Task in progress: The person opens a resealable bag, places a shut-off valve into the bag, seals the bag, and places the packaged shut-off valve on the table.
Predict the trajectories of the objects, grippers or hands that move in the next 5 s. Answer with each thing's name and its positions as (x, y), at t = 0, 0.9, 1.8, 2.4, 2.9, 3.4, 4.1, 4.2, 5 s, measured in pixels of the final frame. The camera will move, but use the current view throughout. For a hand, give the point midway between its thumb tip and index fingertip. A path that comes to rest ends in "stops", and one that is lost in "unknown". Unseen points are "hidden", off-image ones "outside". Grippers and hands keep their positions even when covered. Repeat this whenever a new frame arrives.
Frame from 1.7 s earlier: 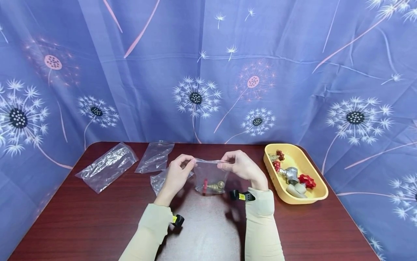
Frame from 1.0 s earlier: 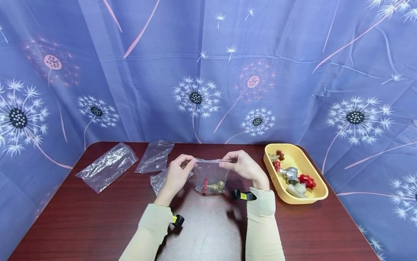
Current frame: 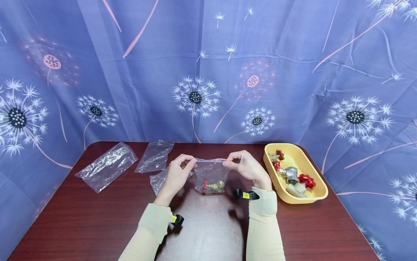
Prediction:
clear zip bag containing a brass valve: (211, 177) (211, 176) (211, 176) (221, 168) (236, 158) stops
left hand: (198, 161) (197, 160) (208, 179) (217, 175) (234, 162) (238, 162) (239, 163) (238, 162) (212, 162)
right hand: (228, 167) (228, 165) (220, 182) (230, 173) (244, 157) (254, 158) (253, 160) (252, 159) (242, 157)

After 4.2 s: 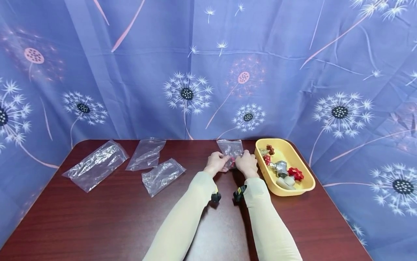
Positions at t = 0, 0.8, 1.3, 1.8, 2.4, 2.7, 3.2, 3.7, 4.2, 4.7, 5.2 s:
small clear zip bag: (162, 176) (162, 176) (162, 176) (165, 177) (170, 180) (171, 181) (177, 171) (183, 171) (189, 170) stops
left hand: (230, 158) (205, 158) (173, 162) (158, 169) (164, 171) (166, 172) (171, 168) (175, 167) (177, 162) (192, 164) (193, 167)
right hand: (243, 155) (234, 152) (226, 151) (213, 153) (204, 157) (202, 158) (201, 159) (200, 161) (201, 164) stops

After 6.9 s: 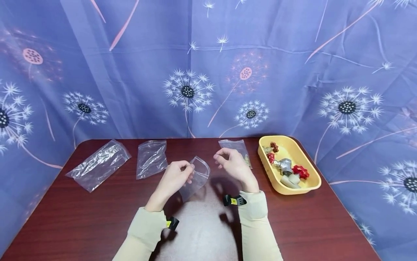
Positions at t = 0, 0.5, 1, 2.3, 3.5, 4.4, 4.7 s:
brass shut-off valve with red handwheel: (271, 149) (271, 149) (271, 149) (271, 149) (270, 150) (275, 142) (271, 135)
right hand: (217, 157) (234, 151) (264, 142) (281, 143) (273, 146) (282, 136) (278, 127)

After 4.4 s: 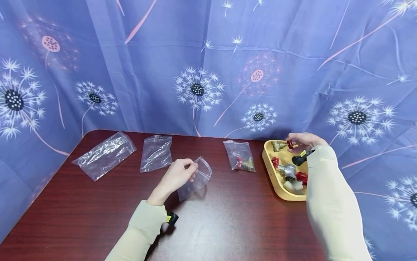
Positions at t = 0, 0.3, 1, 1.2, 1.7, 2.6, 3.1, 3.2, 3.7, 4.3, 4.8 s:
brass shut-off valve with red handwheel: (283, 146) (280, 138) (254, 135) (243, 140) (216, 157) (204, 170) (202, 174) (200, 177) (197, 179) stops
right hand: (288, 141) (285, 132) (261, 126) (250, 130) (222, 147) (206, 161) (203, 164) (203, 164) (208, 167) (207, 176) (208, 176)

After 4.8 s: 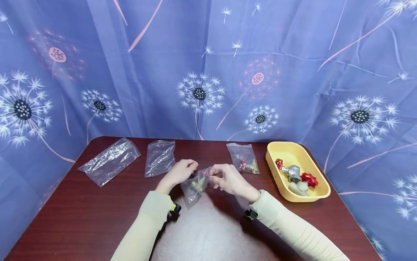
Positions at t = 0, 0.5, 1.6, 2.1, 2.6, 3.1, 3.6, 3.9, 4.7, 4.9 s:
small clear zip bag: (196, 186) (198, 184) (205, 175) stops
right hand: (212, 179) (215, 175) (224, 163) (215, 164) (211, 156) (201, 161) stops

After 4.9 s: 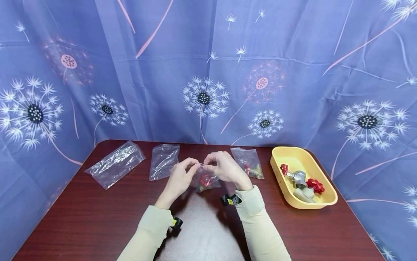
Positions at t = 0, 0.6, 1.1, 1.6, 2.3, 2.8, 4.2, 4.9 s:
right hand: (206, 168) (208, 168) (207, 169) (208, 169) (208, 169) (210, 169) (212, 171) (214, 172)

